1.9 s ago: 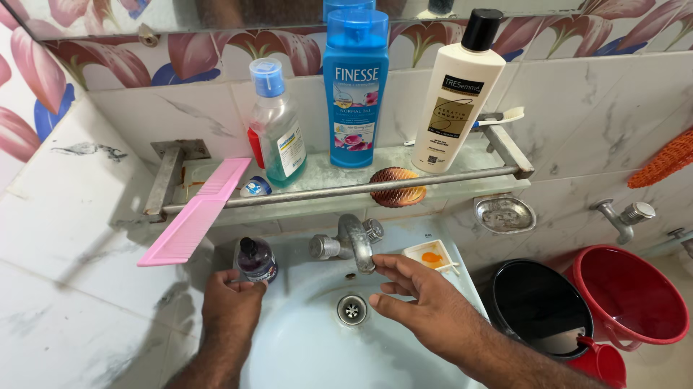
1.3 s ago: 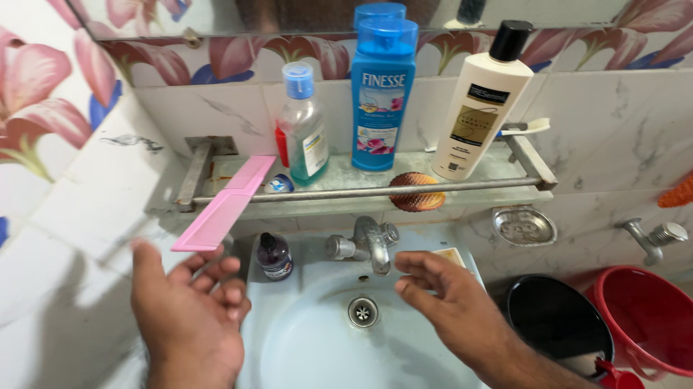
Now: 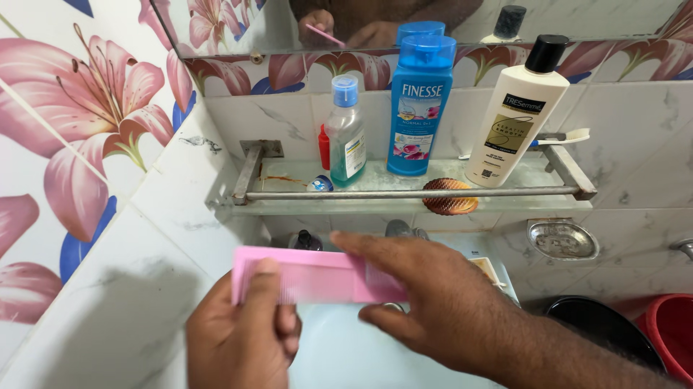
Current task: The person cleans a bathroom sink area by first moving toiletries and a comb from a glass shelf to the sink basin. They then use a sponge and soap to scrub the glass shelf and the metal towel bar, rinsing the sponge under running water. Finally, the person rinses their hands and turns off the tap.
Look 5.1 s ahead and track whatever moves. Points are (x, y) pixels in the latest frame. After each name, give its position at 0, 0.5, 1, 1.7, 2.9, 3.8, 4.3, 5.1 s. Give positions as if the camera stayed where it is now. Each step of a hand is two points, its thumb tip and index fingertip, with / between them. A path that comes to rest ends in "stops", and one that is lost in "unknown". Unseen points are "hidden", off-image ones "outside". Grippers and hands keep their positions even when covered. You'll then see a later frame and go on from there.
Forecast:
pink comb: (323, 277) (376, 259) (387, 266) (401, 259) (449, 294) (467, 264) (465, 262) (479, 263)
small blue-lidded jar: (321, 185) (321, 185) (347, 221) (392, 283) hidden hidden hidden hidden
clear bottle of green liquid with blue cap: (346, 135) (346, 135) (346, 135) (346, 135) (346, 135) (343, 131) (357, 112) (437, 243)
left hand: (270, 270)/(290, 285) (322, 169)/(308, 162) (329, 192)/(300, 179) (392, 273)/(389, 262) (453, 288)/(444, 283) (354, 147)/(322, 124) (370, 123)/(335, 99) (456, 254)/(423, 225)
right hand: (363, 324)/(336, 238) (410, 306)/(393, 243) (416, 312)/(404, 247) (416, 315)/(412, 262) (451, 299)/(444, 289) (470, 272)/(465, 256) (467, 274)/(464, 260) (474, 277)/(460, 250)

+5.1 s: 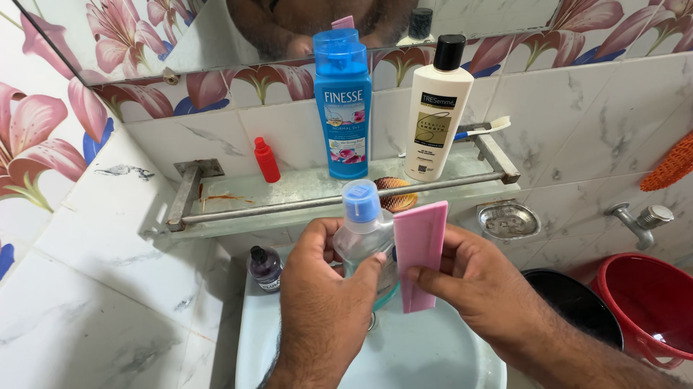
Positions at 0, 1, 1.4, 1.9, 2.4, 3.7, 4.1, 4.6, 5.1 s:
pink comb: (419, 255) (450, 277) (453, 261) (448, 235) (448, 233) (459, 238) (456, 241) (451, 252) (448, 251)
clear bottle of green liquid with blue cap: (366, 243) (413, 266) (421, 246) (418, 222) (416, 228) (410, 223) (416, 223) (403, 229) (403, 229)
left hand: (383, 252)/(353, 226) (424, 290)/(403, 256) (421, 269)/(408, 238) (419, 243)/(406, 212) (410, 244)/(409, 222) (407, 242)/(391, 240) (415, 244)/(401, 236) (434, 239)/(400, 218) (413, 322)/(391, 300)
right hand: (405, 272)/(393, 246) (438, 292)/(435, 270) (442, 273)/(440, 260) (455, 253)/(445, 237) (463, 244)/(454, 230) (457, 252)/(459, 231) (453, 250)/(457, 234) (442, 252)/(446, 248) (438, 245)/(442, 240)

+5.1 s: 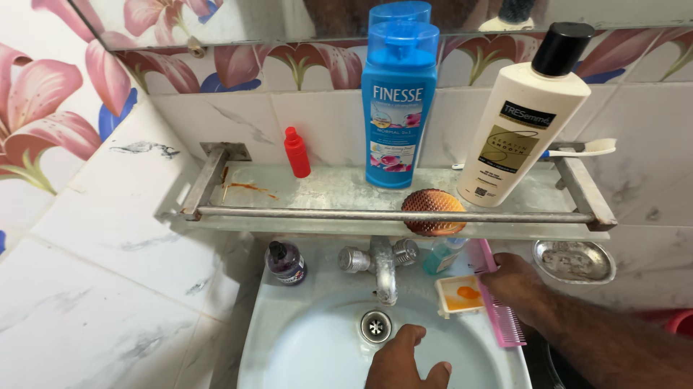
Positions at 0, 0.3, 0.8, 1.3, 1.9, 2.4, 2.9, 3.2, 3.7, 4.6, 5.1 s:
pink comb: (496, 294) (491, 294) (486, 297) (482, 307) stops
round brown hair brush: (434, 213) (434, 213) (434, 213) (434, 213) (434, 213) (434, 213) (419, 210) (427, 211) (414, 209) (428, 211) (432, 212)
left hand: (440, 369)/(417, 333) (453, 365)/(422, 299) (469, 341)/(449, 271) (467, 350)/(443, 279) (366, 294)/(355, 280) (291, 185)/(276, 172) (311, 163)/(260, 145) (310, 169)/(281, 153) (301, 168)/(280, 160) (305, 171)/(284, 163) (308, 173)/(286, 164)
right hand: (481, 277)/(486, 270) (479, 279)/(481, 271) (478, 282)/(488, 265) (483, 285)/(496, 260) (485, 296)/(500, 287) (450, 237)/(453, 204) (437, 224)/(441, 206) (430, 213)/(438, 190) (430, 215)/(438, 190) (398, 218)/(443, 183) (401, 215)/(440, 179)

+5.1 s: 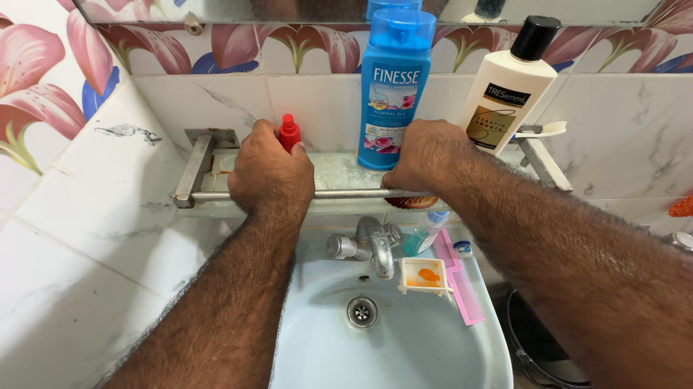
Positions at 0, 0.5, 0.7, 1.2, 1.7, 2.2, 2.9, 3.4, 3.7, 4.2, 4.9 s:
small red bottle: (289, 133) (288, 136) (289, 135) (289, 136) (288, 137) (288, 135) (309, 108) (399, 248) (444, 306) (472, 320) (488, 243)
round brown hair brush: (409, 192) (393, 199) (391, 198) (388, 196) (384, 198) (384, 206) (418, 223) (436, 264) (444, 294) (470, 335) (479, 273)
left hand: (299, 150)/(275, 141) (298, 152)/(275, 142) (299, 152)/(276, 141) (300, 151)/(277, 141) (301, 151)/(274, 139) (302, 149)/(277, 140) (318, 118)/(300, 100) (383, 234)/(382, 203) (410, 271)/(405, 230) (448, 327)/(425, 255) (460, 332)/(440, 268)
right hand: (388, 189)/(421, 156) (376, 192)/(423, 161) (375, 188)/(419, 165) (384, 184)/(417, 180) (398, 231)/(392, 209) (400, 225)/(396, 214) (427, 186)/(428, 176) (420, 243)/(420, 217) (427, 277)/(423, 256) (443, 316)/(426, 273) (468, 251)/(469, 241)

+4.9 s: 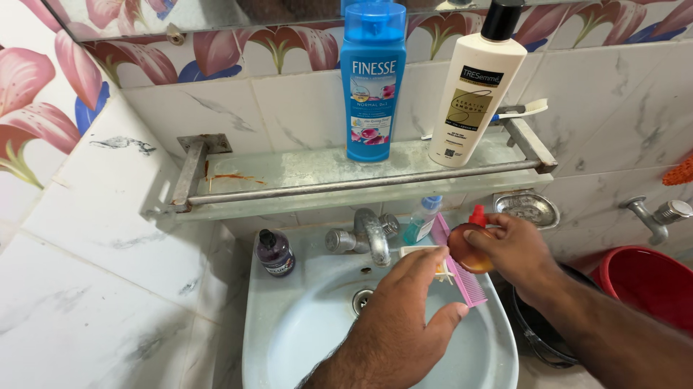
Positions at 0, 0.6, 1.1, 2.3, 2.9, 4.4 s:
small red bottle: (478, 217) (439, 224) (433, 233) stops
round brown hair brush: (472, 247) (442, 239) (392, 316) stops
blue Finesse shampoo bottle: (371, 86) (371, 86) (371, 86) (371, 86) (373, 84) (300, 267)
left hand: (461, 309)/(439, 249) (463, 309)/(450, 265) (455, 285)/(444, 239) (354, 126)/(338, 115) (367, 123)/(346, 98) (326, 283)/(305, 276)
right hand: (468, 233)/(469, 225) (458, 233)/(468, 220) (463, 239)/(469, 224) (378, 108)/(403, 66) (369, 122)/(381, 99) (317, 289)/(320, 257)

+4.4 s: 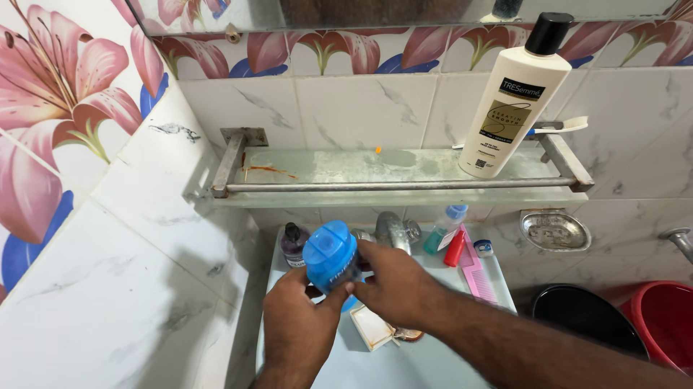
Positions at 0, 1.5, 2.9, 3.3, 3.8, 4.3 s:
blue Finesse shampoo bottle: (332, 263) (325, 226) (333, 224) stops
cream TRESemme bottle with black cap: (512, 107) (512, 107) (514, 101) (523, 103) (511, 55) (357, 220)
left hand: (353, 281)/(334, 272) (343, 240)/(333, 241) (394, 204)/(394, 203) (436, 162)/(442, 158) (465, 100)/(423, 43) (371, 246)/(345, 195)
right hand: (344, 286)/(349, 256) (332, 257)/(328, 233) (498, 115)/(528, 88) (497, 122)/(515, 106) (478, 108)/(473, 74) (366, 271)/(345, 234)

